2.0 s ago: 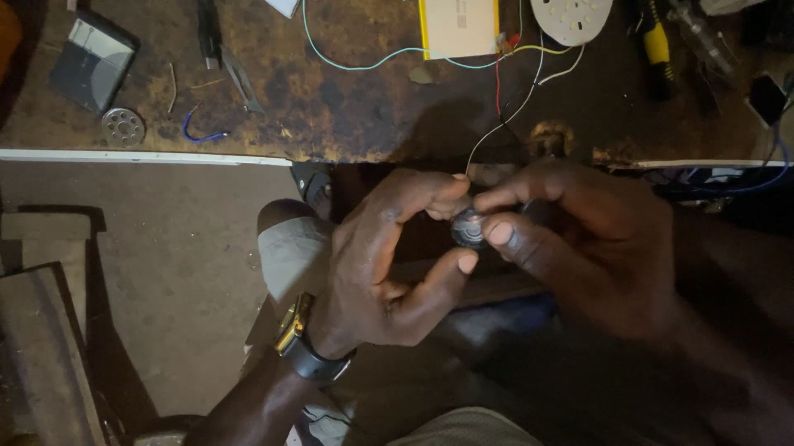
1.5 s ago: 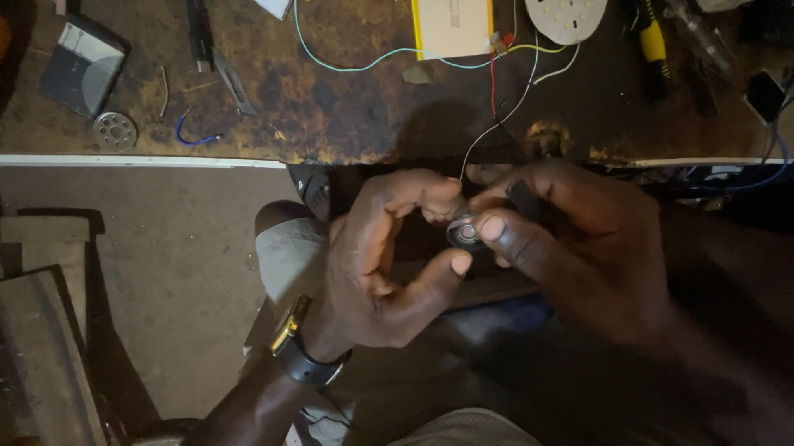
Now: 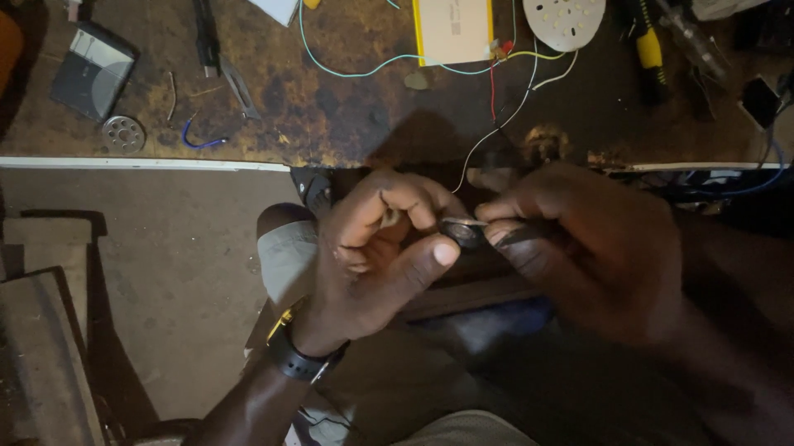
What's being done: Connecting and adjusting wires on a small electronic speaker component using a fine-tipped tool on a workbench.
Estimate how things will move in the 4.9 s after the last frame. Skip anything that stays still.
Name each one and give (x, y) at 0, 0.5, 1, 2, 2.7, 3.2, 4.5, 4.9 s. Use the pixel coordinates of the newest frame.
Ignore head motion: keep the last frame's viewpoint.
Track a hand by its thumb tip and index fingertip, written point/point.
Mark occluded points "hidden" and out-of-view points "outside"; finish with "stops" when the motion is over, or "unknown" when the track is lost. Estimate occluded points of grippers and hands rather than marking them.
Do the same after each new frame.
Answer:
small round black speaker: (459, 233) (452, 224) (451, 221) (455, 235) (456, 237) (457, 246) (458, 259) (457, 259)
black fine-tipped tweezers: (527, 233) (506, 257) (493, 264) (493, 295) (508, 259) hidden (553, 222) (553, 227)
left hand: (449, 249)/(428, 231) (444, 238)/(420, 216) (439, 225)/(418, 212) (443, 250)/(425, 227) (441, 249)/(429, 222) (435, 247)/(435, 228) (437, 259)/(442, 236) (433, 256)/(444, 235)
right hand: (507, 239)/(492, 213) (485, 232)/(484, 212) (484, 234)/(479, 210) (498, 237)/(493, 214) (495, 218)/(484, 198) (496, 232)/(480, 208) (499, 229)/(476, 223) (501, 232)/(479, 231)

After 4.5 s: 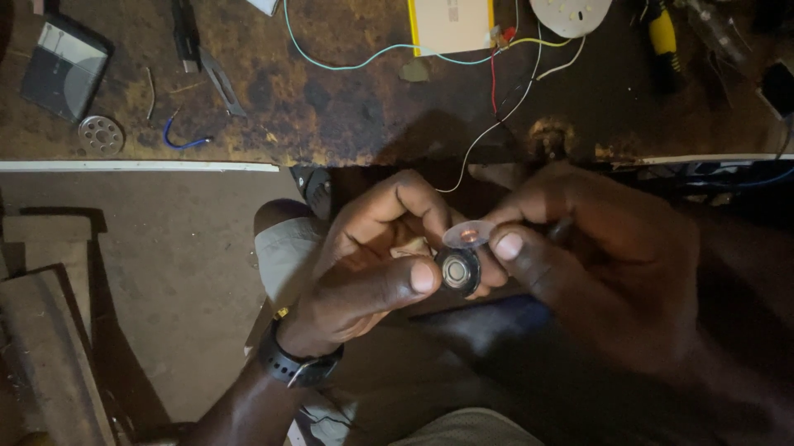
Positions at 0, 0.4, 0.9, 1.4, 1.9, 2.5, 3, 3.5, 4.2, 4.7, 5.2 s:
small round black speaker: (457, 271) (456, 273) (461, 279) (464, 279) (465, 284) (461, 286) (469, 297) (467, 290) (467, 288) (466, 285) (474, 285)
clear speaker diaphragm with copper coil: (468, 234) (468, 237) (473, 240) (477, 243) (482, 245) (484, 249) (487, 261) (492, 255) (504, 251) (528, 235) (526, 251)
black fine-tipped tweezers: (561, 230) (560, 235) (559, 214) (556, 204) (547, 193) (558, 201) (583, 256) (588, 248) (604, 244) (660, 221) (649, 239)
left hand: (434, 273)/(440, 245) (429, 271)/(442, 244) (436, 282)/(455, 244) (440, 272)/(463, 248) (441, 272)/(471, 252) (437, 281)/(469, 251) (446, 307)/(466, 256) (440, 292)/(475, 257) (443, 288)/(475, 257) (439, 284)/(472, 256) (449, 297)/(474, 263)
right hand: (501, 237)/(476, 230) (504, 241)/(480, 239) (503, 236)/(489, 254) (497, 234)/(483, 249) (493, 223)/(493, 267) (501, 230)/(483, 252) (521, 255)/(492, 255) (527, 248)/(501, 244) (538, 234)/(506, 240) (562, 214)/(533, 234) (556, 232)/(528, 241)

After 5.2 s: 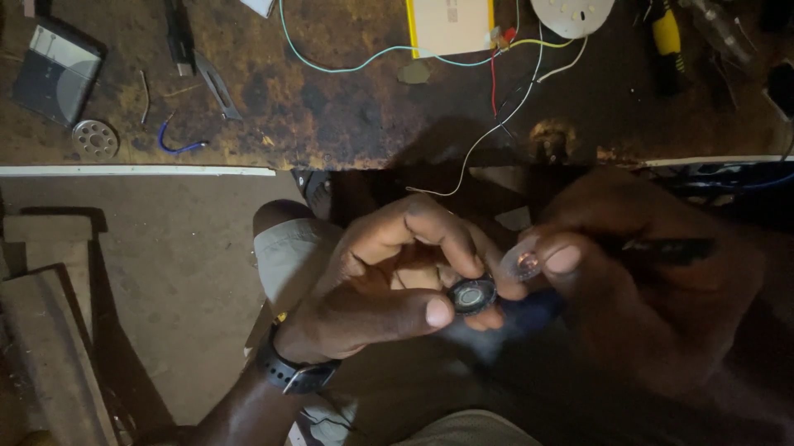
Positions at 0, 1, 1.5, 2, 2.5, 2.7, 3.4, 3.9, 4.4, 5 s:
small round black speaker: (471, 296) (473, 298) (471, 285) (453, 223) (434, 365) outside outside outside outside outside
clear speaker diaphragm with copper coil: (525, 260) (508, 264) (516, 268) (500, 242) (540, 338) (517, 409) outside outside outside outside
black fine-tipped tweezers: (651, 250) (614, 254) (632, 258) (657, 317) (692, 399) (710, 441) outside outside hidden hidden
left hand: (446, 309)/(472, 273) (444, 311)/(470, 275) (455, 297)/(467, 258) (458, 245)/(465, 195) (440, 412)/(444, 324) outside outside outside outside outside
right hand: (556, 242)/(528, 249) (544, 250)/(512, 258) (544, 245)/(519, 255) (537, 233)/(503, 224) (604, 324)/(546, 337) (564, 422)/(516, 395) outside outside outside unknown

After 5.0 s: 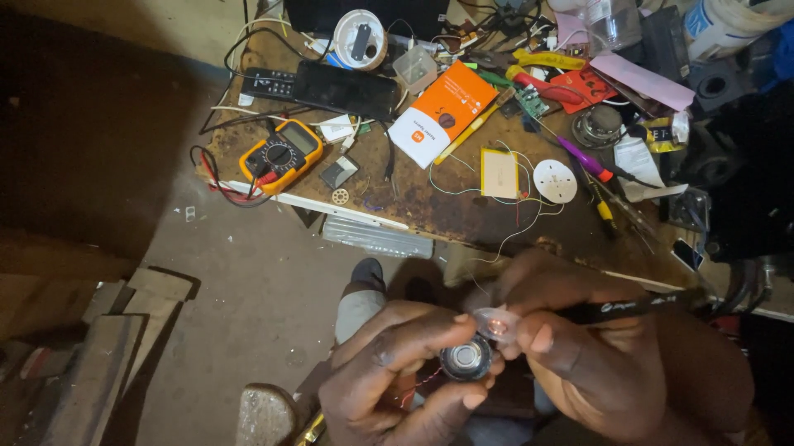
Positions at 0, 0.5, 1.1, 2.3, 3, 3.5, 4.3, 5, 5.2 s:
small round black speaker: (466, 357) (472, 347) (333, 265) (443, 300) (442, 300) (448, 303) (454, 304) (453, 299) (453, 297)
clear speaker diaphragm with copper coil: (495, 325) (499, 298) (438, 121) (411, 143) stops
black fine-tipped tweezers: (614, 308) (628, 292) (473, 110) (640, 314) (583, 343) (578, 339) stops
left hand: (487, 384)/(470, 321) (495, 375)/(474, 313) (366, 292)/(303, 240) (461, 318)/(425, 272) (467, 336)/(428, 260) (471, 339)/(436, 264) (476, 345)/(439, 261) stops
right hand: (534, 335)/(502, 327) (529, 296)/(504, 299) (449, 110)/(467, 129) (597, 325)/(583, 292) (538, 349)/(523, 296) (541, 342)/(522, 291) (535, 333)/(521, 291) (523, 337)/(518, 291) (521, 336)/(516, 289)

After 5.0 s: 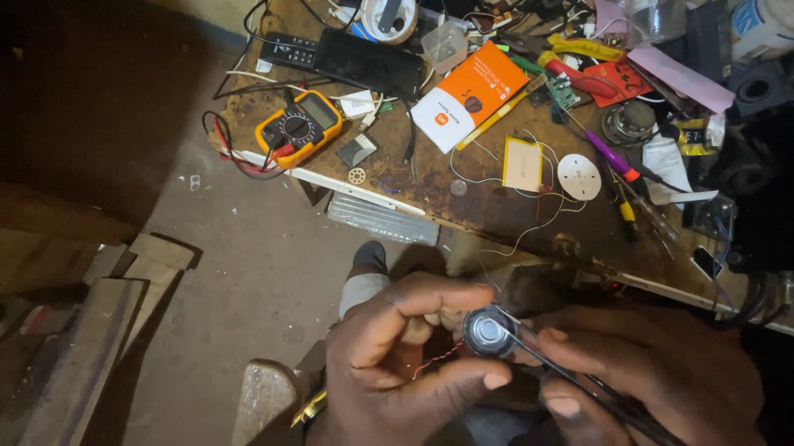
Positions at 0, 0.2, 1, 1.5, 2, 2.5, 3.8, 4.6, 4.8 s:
small round black speaker: (490, 331) (491, 329) (492, 328) (492, 328) (492, 326) (493, 324) (501, 329) (494, 351) (485, 358)
black fine-tipped tweezers: (602, 393) (601, 392) (594, 393) (597, 397) (595, 396) (595, 393) (627, 359) (580, 392) (567, 404)
left hand: (507, 377)/(484, 293) (505, 373)/(483, 291) (501, 362)/(488, 290) (502, 358)/(488, 288) (500, 355)/(490, 289) (501, 352)/(494, 289) (514, 359)/(500, 294) (473, 326)/(482, 300) (467, 326)/(475, 298)
right hand: (549, 383)/(548, 336) (548, 381)/(546, 333) (559, 393)/(551, 344) (567, 406)/(563, 352) (561, 400)/(562, 346) (560, 386)/(557, 336) (567, 343)/(550, 312) (520, 347)/(525, 351) (495, 371)/(516, 351)

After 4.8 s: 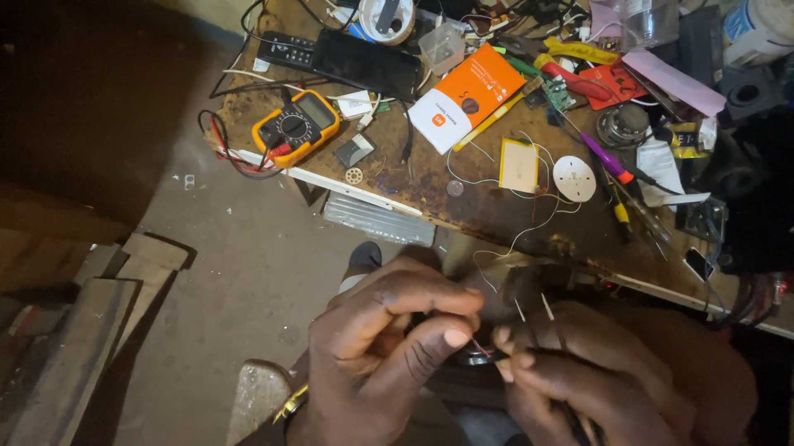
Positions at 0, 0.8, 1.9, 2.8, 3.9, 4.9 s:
small round black speaker: (484, 357) (513, 324) (518, 333) (517, 334) (517, 332) (524, 343)
black fine-tipped tweezers: (564, 403) (621, 345) (617, 345) (632, 345) (628, 349) (636, 358)
left hand: (466, 325)/(474, 297) (535, 350)/(496, 315) (533, 361)/(497, 305) (535, 363)/(496, 311) (532, 362)/(500, 308) (540, 364)/(501, 308)
right hand: (493, 371)/(514, 351) (546, 330)/(555, 305) (556, 345)/(555, 308) (559, 350)/(551, 307) (565, 345)/(556, 304) (572, 359)/(569, 318)

